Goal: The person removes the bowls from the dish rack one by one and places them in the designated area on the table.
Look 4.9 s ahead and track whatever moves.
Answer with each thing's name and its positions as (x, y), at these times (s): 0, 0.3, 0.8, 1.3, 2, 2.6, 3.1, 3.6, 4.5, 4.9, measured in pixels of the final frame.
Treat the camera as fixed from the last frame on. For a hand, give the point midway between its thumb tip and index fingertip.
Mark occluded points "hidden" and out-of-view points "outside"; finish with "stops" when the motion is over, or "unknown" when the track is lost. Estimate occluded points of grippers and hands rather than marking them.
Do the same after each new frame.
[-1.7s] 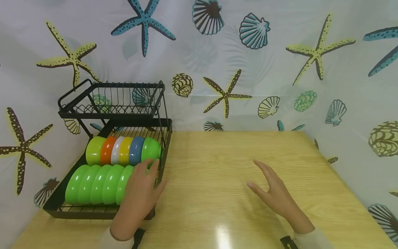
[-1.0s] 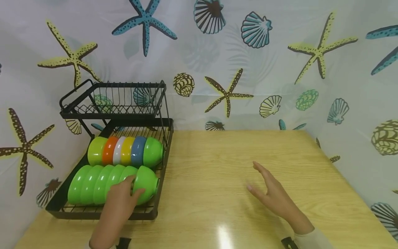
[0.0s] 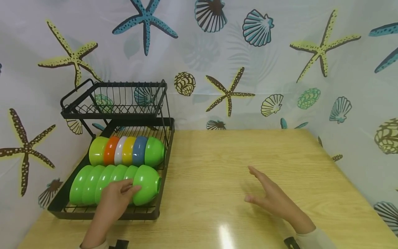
green plastic bowl: (147, 185) (145, 183) (144, 179) (153, 175) (192, 186) (210, 191) (215, 195) (216, 197) (215, 177) (219, 164)
left hand: (143, 180) (140, 179) (136, 174) (145, 170) (182, 189) (201, 201) (207, 206) (207, 209) (189, 183) (167, 177)
right hand: (246, 179) (244, 181) (243, 182) (243, 179) (238, 183) (236, 191) (233, 199) (233, 203) (229, 186) (230, 176)

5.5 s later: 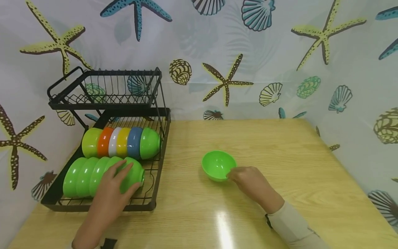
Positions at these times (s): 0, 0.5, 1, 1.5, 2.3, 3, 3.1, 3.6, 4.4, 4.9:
green plastic bowl: (131, 175) (131, 175) (131, 175) (130, 176) (130, 177) (130, 176) (130, 176) (141, 172) (181, 167) (200, 167)
left hand: (142, 170) (137, 169) (137, 169) (132, 169) (128, 175) (128, 172) (127, 171) (138, 170) (175, 171) (195, 178)
right hand: (229, 177) (231, 179) (229, 178) (227, 175) (243, 172) (243, 172) (243, 172) (242, 173) (236, 175) (234, 175)

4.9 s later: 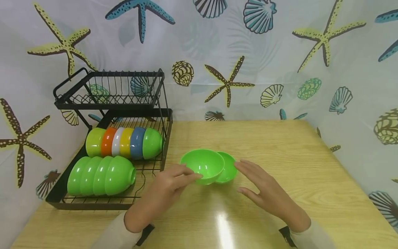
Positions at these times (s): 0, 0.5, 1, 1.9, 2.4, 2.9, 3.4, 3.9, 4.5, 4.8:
green plastic bowl: (202, 166) (213, 175) (217, 180) (222, 167) stops
left hand: (197, 177) (205, 186) (209, 190) (203, 179) (196, 178) (195, 181) (196, 183) (194, 181) (178, 166) (158, 157)
right hand: (236, 175) (233, 182) (234, 188) (235, 178) (232, 174) (231, 175) (233, 176) (233, 175) (236, 176) (242, 176)

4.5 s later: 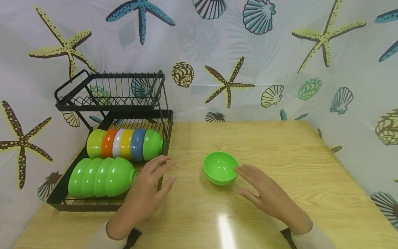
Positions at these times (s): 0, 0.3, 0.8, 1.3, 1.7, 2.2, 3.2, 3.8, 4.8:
green plastic bowl: (120, 176) (120, 176) (120, 176) (120, 176) (122, 176) (121, 176) (123, 175) (126, 174) (151, 167)
left hand: (179, 167) (159, 158) (139, 158) (127, 165) (123, 168) (120, 169) (118, 172) (122, 171) (144, 173)
right hand: (236, 177) (242, 177) (244, 178) (245, 176) unknown

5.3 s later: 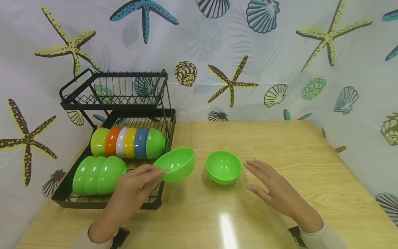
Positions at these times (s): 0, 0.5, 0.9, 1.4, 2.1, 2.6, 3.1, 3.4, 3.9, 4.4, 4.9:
green plastic bowl: (175, 165) (196, 167) (205, 173) (215, 178) (217, 181) (218, 178) (220, 177) (223, 168) (225, 161) (225, 164) (224, 165)
left hand: (166, 174) (184, 176) (191, 181) (202, 187) (206, 192) (209, 194) (206, 190) (197, 182) (190, 182) stops
right hand: (245, 173) (241, 174) (239, 177) (234, 183) (235, 189) (235, 187) (237, 185) (238, 177) (238, 169) (238, 172) (234, 175)

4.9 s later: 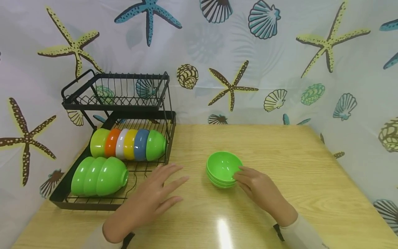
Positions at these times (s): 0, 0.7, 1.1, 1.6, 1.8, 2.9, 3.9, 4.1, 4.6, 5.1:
green plastic bowl: (112, 176) (112, 176) (112, 176) (112, 176) (115, 174) (112, 175) (109, 178) (110, 177) (116, 174) (121, 172)
left hand: (188, 184) (155, 162) (136, 161) (123, 163) (120, 164) (111, 170) (107, 171) (108, 171) (112, 168) (117, 170)
right hand: (235, 177) (243, 172) (246, 172) (247, 173) (247, 175) (245, 176) (243, 180) stops

